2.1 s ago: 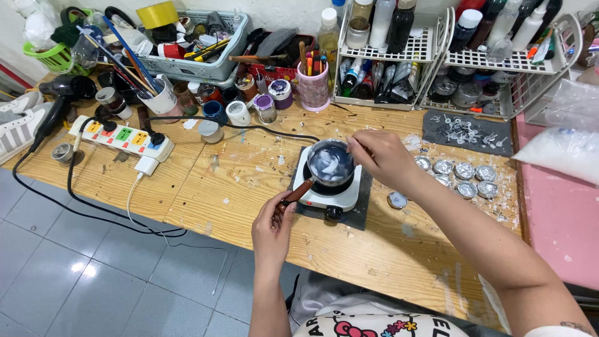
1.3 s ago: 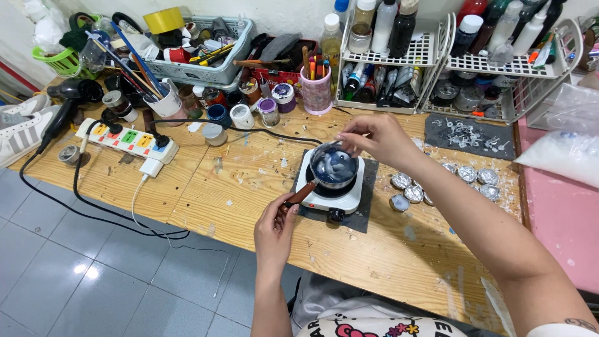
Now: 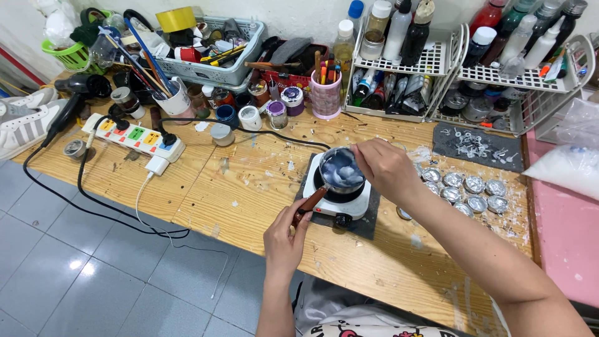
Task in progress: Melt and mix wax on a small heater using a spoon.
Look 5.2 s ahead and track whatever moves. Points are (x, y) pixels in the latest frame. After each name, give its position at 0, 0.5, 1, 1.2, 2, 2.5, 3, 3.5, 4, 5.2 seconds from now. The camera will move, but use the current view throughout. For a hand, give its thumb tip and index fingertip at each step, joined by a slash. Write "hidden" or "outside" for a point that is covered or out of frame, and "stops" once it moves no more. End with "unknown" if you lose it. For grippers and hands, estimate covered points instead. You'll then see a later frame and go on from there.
metal spoon: (351, 161) (339, 171) (358, 158) (347, 154) (347, 175) (357, 144) (331, 155) (365, 156) (338, 158) (359, 144)
right hand: (353, 151)/(360, 152) (343, 177)/(345, 171) (362, 130)/(374, 139) (348, 120)/(357, 129) (350, 175)/(356, 170) (368, 124)/(378, 133) (326, 146)/(334, 143) (370, 127)/(386, 143) (331, 118)/(341, 126) (357, 101)/(371, 114)

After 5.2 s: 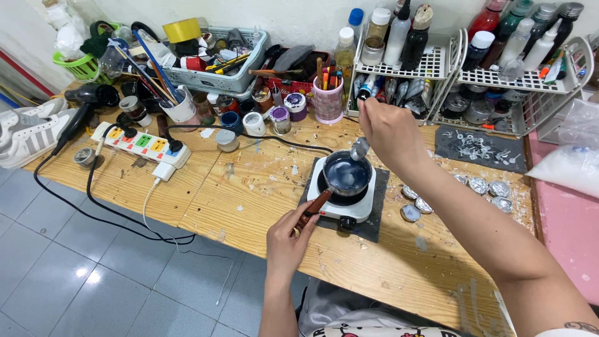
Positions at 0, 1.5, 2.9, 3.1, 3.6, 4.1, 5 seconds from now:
metal spoon: (360, 147) (363, 165) (352, 159) (344, 161) (349, 159) (354, 157) (332, 166)
left hand: (318, 218)/(313, 201) (317, 218)/(312, 201) (329, 225)/(319, 208) (330, 226)/(322, 208) (330, 226)/(321, 207) stops
right hand: (358, 106)/(372, 118) (374, 164)/(374, 164) (356, 135)/(359, 132) (336, 126)/(344, 131) (325, 167)/(327, 161) (350, 121)/(360, 131) (316, 148)/(328, 147)

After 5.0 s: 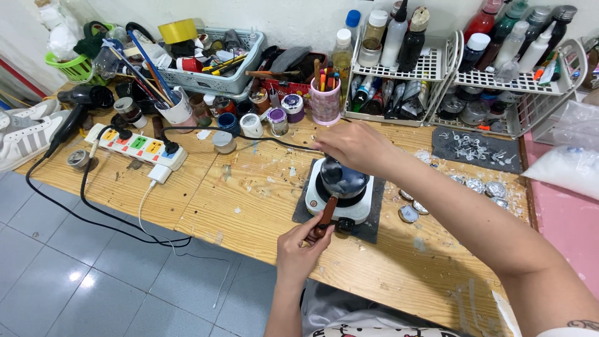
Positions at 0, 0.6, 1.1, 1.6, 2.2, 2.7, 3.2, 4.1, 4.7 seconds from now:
metal spoon: (331, 167) (353, 170) (357, 169) (341, 154) (337, 177) (338, 154) (336, 157) (331, 161) (341, 161)
left hand: (332, 230)/(323, 211) (308, 210)/(304, 193) (291, 189)/(289, 178) (281, 167)/(281, 164) (282, 166)/(281, 161) (284, 167)/(283, 162) (284, 169)/(283, 164) (297, 203)/(295, 194) (305, 217)/(301, 208)
right hand: (315, 148)/(327, 147) (355, 164)/(367, 160) (367, 134)/(373, 147) (337, 139)/(342, 140) (346, 179)/(343, 175) (334, 134)/(342, 136) (321, 171)/(330, 165) (313, 132)/(327, 136) (348, 165)/(350, 158)

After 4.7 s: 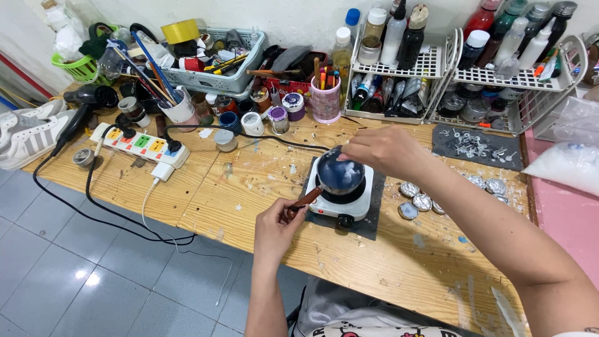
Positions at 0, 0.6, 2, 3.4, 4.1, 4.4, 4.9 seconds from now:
metal spoon: (338, 156) (356, 160) (349, 158) (360, 180) (362, 164) stops
left hand: (304, 212)/(300, 204) (309, 215)/(303, 212) (312, 216)/(304, 214) (311, 214)/(303, 210) (289, 196)/(291, 194) (290, 192)/(292, 192) (294, 199)/(293, 200)
right hand: (345, 160)/(347, 154) (356, 153)/(357, 162) (370, 165)/(367, 160) (373, 179)/(369, 176) (377, 167)/(371, 163) (369, 173)/(366, 164) (372, 180)/(365, 170)

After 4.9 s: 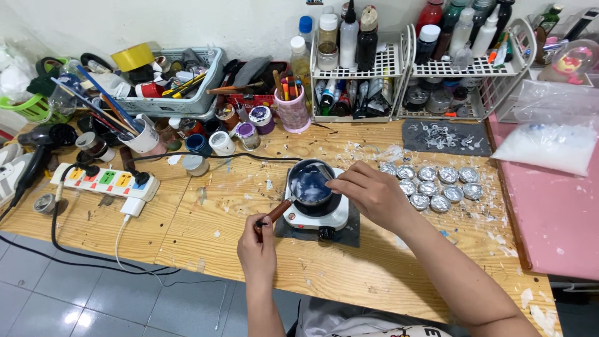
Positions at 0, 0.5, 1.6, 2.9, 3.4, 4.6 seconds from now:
metal spoon: (325, 174) (319, 188) (333, 177) (322, 173) (326, 180) (330, 177)
right hand: (339, 192)/(330, 184) (336, 204)/(328, 195) (353, 166)/(346, 169) (345, 187)/(331, 180) (342, 173)/(336, 173) (345, 167)/(339, 168)

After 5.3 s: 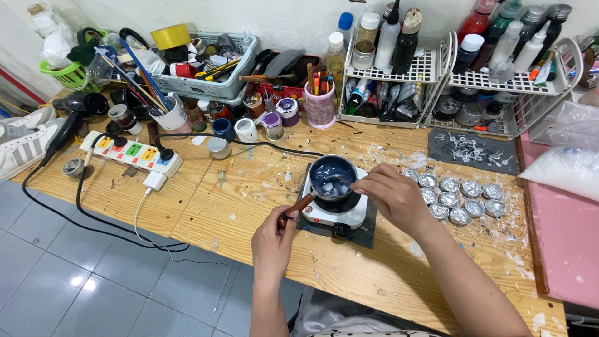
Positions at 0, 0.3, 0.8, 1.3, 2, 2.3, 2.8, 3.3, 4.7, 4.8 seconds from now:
metal spoon: (344, 183) (347, 173) (352, 185) (355, 169) (340, 182) (344, 174) (353, 179) (345, 184) (349, 192) (349, 192)
left hand: (294, 216)/(291, 211) (293, 219)/(292, 211) (298, 222)/(294, 213) (302, 223)/(296, 217) stops
right hand: (360, 192)/(355, 185) (359, 190)/(354, 183) (366, 177)/(362, 178) (372, 169)/(367, 167) (352, 192)/(351, 186) (352, 188)/(351, 181) (372, 169)/(363, 172) (363, 179)/(357, 180) (374, 192)/(368, 193) (373, 195)/(368, 195)

